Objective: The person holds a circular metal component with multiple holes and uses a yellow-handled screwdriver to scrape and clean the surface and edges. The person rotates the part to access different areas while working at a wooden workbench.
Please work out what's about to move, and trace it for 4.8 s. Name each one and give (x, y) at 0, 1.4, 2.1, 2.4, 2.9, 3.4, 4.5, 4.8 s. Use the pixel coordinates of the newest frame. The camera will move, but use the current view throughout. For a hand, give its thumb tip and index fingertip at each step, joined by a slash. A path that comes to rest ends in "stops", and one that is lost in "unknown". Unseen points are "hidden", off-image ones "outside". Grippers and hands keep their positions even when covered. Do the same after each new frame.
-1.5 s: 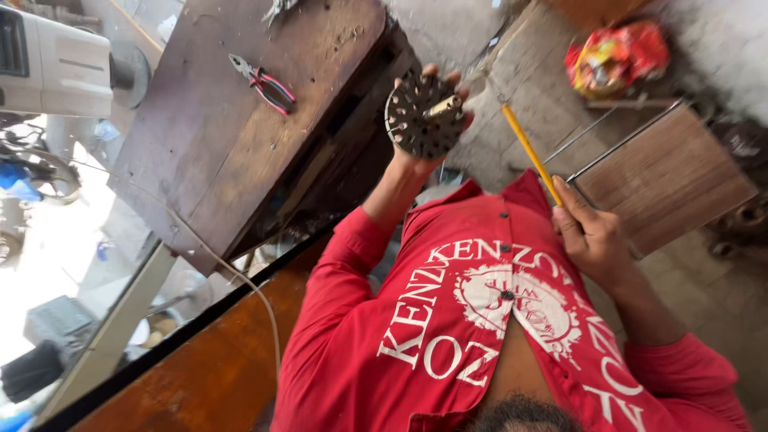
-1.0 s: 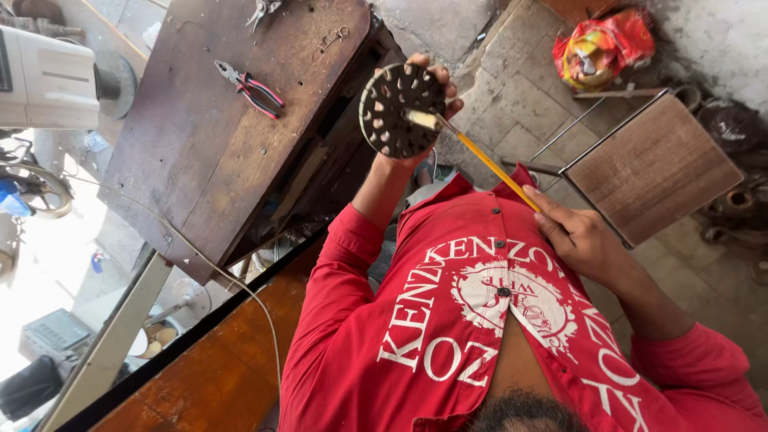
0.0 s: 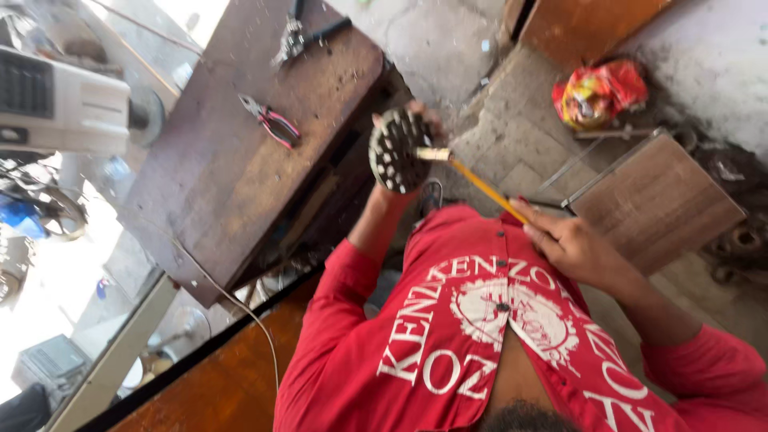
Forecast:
round slotted metal stator with shaft: (401, 150) (419, 150) (419, 154) (410, 166) (412, 167) (424, 166) (425, 164) (432, 168)
yellow screwdriver: (492, 193) (519, 162) (502, 185) (495, 187) (498, 196) (512, 204) (512, 198) (520, 210)
left hand: (412, 108)/(402, 93) (410, 120)/(438, 114) (424, 130)/(449, 111) (411, 137)/(441, 133) (419, 146)/(438, 133) (432, 146)/(452, 131) (413, 126)/(463, 124) (422, 129)/(469, 129)
right hand: (528, 228)/(516, 196) (546, 208)/(543, 174) (535, 219)/(526, 190) (554, 229)/(533, 200) (539, 233)/(527, 206) (545, 238)/(527, 219) (554, 244)/(544, 214) (559, 253)/(544, 221)

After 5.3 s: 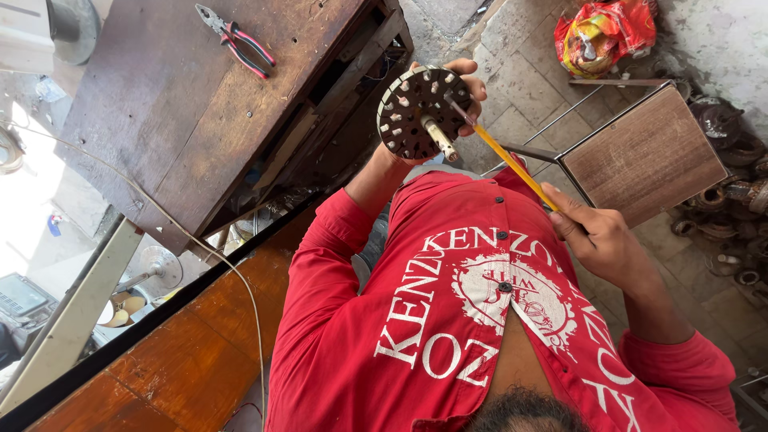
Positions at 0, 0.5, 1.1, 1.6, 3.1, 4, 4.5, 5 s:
round slotted metal stator with shaft: (424, 113) (429, 121) (420, 134) (402, 106) (408, 107) (413, 99) (416, 111) (423, 112)
yellow screwdriver: (517, 168) (533, 166) (568, 152) (537, 147) (521, 159) (507, 156) (525, 148) (524, 146)
left hand: (412, 65)/(470, 68) (423, 71)/(481, 82) (444, 95)/(473, 120) (407, 69)/(455, 66) (410, 66)/(455, 74) (398, 64)/(431, 51) (424, 71)/(444, 55) (429, 79)/(453, 63)
right hand: (554, 219)/(548, 185) (568, 212)/(562, 177) (636, 185)/(606, 159) (594, 196)/(576, 164) (568, 201)/(551, 167) (530, 191)/(529, 164) (566, 182)/(553, 152) (567, 182)/(553, 154)

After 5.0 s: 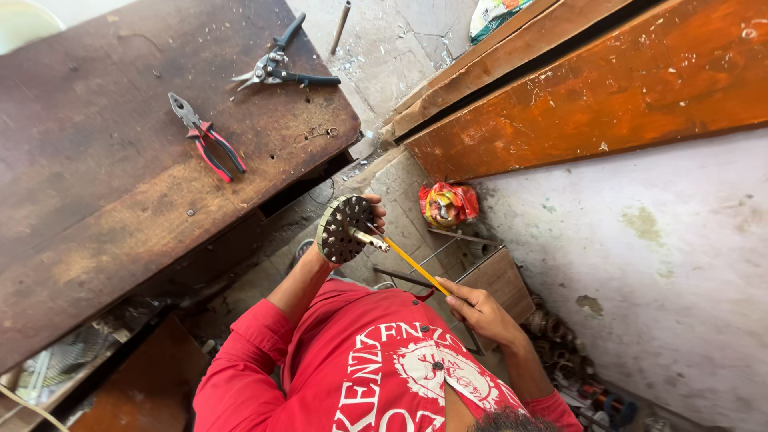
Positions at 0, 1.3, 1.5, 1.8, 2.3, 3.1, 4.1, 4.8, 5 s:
round slotted metal stator with shaft: (347, 229) (307, 229) (282, 246) (275, 253) (342, 234) (351, 229) (341, 228) (322, 220) (324, 213)
yellow screwdriver: (419, 269) (388, 257) (372, 265) (363, 257) (363, 199) (403, 236) (406, 266) (411, 270) (405, 275)
left hand: (357, 205)/(376, 198) (295, 193)/(337, 195) (272, 223)/(303, 207) (264, 229)/(283, 212) (358, 219)/(372, 202) (310, 204)/(369, 199) (322, 203)/(347, 205) (268, 204)/(332, 185) (259, 203)/(328, 178)
right hand: (450, 299)/(438, 277) (421, 283)/(411, 262) (407, 286)/(391, 271) (396, 279)/(382, 261) (357, 243)/(363, 236) (424, 260)/(420, 242) (445, 285)/(431, 271) (443, 296)/(441, 278) (423, 285)/(426, 276)

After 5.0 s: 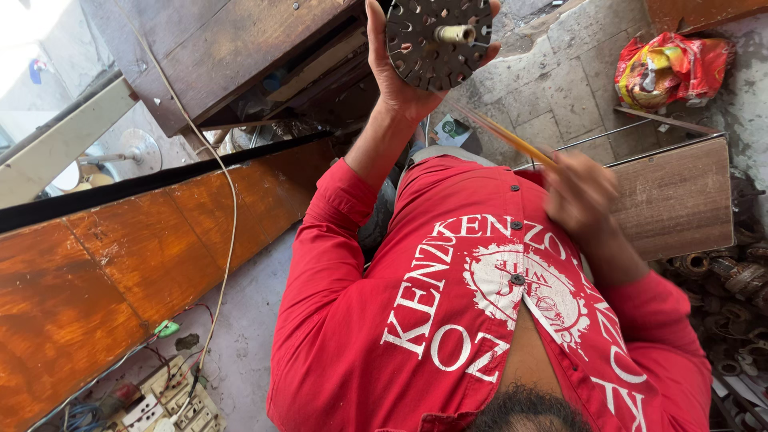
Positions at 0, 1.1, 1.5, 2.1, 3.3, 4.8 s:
round slotted metal stator with shaft: (437, 38) (422, 39) (430, 35) (422, 26) (417, 36) (431, 50)
yellow screwdriver: (526, 146) (511, 136) (507, 139) (508, 133) (507, 130) (523, 129)
left hand: (359, 13)/outside (347, 25)/outside (371, 37)/outside (364, 30)/outside (347, 38)/outside (371, 33)/outside
right hand: (547, 166)/(553, 151) (551, 181)/(545, 150) (538, 182)/(524, 154) (546, 182)/(530, 158) (534, 168)/(527, 140) (547, 176)/(545, 144)

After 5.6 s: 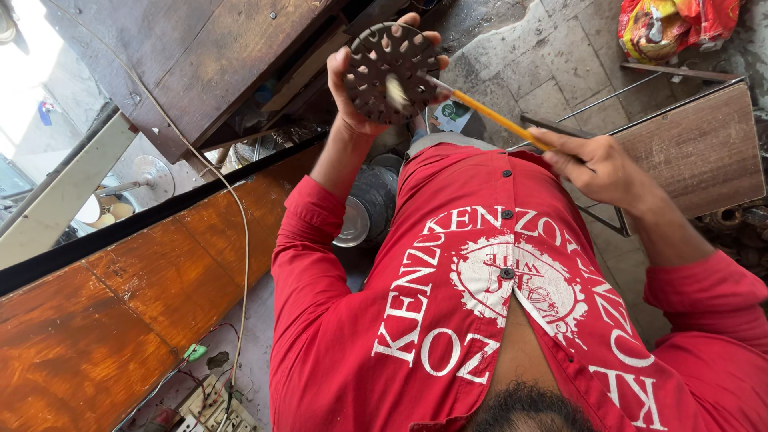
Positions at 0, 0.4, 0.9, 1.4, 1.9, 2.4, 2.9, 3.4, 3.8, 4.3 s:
round slotted metal stator with shaft: (391, 73) (432, 71) (447, 90) (416, 59) (379, 19) (365, 7) (352, 6) (359, 33) (362, 37) (372, 39)
yellow screwdriver: (510, 125) (520, 82) (415, 75) (527, 53) (493, 118) (487, 111) (474, 95) (491, 109) (472, 122) (507, 111)
left hand: (342, 49)/(416, 11) (390, 36)/(460, 22) (388, 37)/(475, 22) (355, 23)/outside (304, 12)/outside (305, 27)/outside (281, 15)/outside (279, 27)/outside (284, 18)/outside (301, 8)/outside
right hand: (549, 156)/(535, 129) (498, 121)/(514, 54) (436, 99)/(446, 91) (552, 113)/(544, 74) (536, 165)/(521, 131) (525, 156)/(516, 122) (508, 144)/(501, 108) (536, 156)/(519, 123) (517, 160)/(494, 135) (553, 155)/(540, 118)

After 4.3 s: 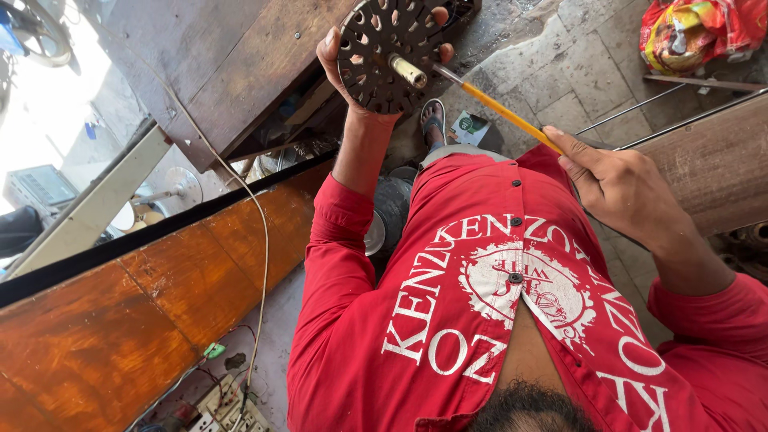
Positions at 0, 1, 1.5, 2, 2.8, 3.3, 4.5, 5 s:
round slotted metal stator with shaft: (390, 55) (465, 94) (468, 107) (436, 68) (431, 68) (418, 43) (414, 60) (417, 55)
yellow screwdriver: (518, 121) (480, 76) (478, 59) (541, 142) (544, 149) (534, 125) (521, 117) (527, 135)
left hand: (327, 29)/(383, 1) (430, 48)/(506, 33) (420, 60)/(513, 42) (375, 39)/outside (379, 27)/outside (356, 19)/outside (361, 35)/outside (361, 36)/outside
right hand: (564, 163)/(550, 128) (487, 134)/(499, 90) (484, 116)/(495, 95) (576, 186)/(569, 153) (579, 183)/(571, 149) (577, 175)/(567, 136) (563, 156)/(551, 126) (579, 182)/(564, 147)

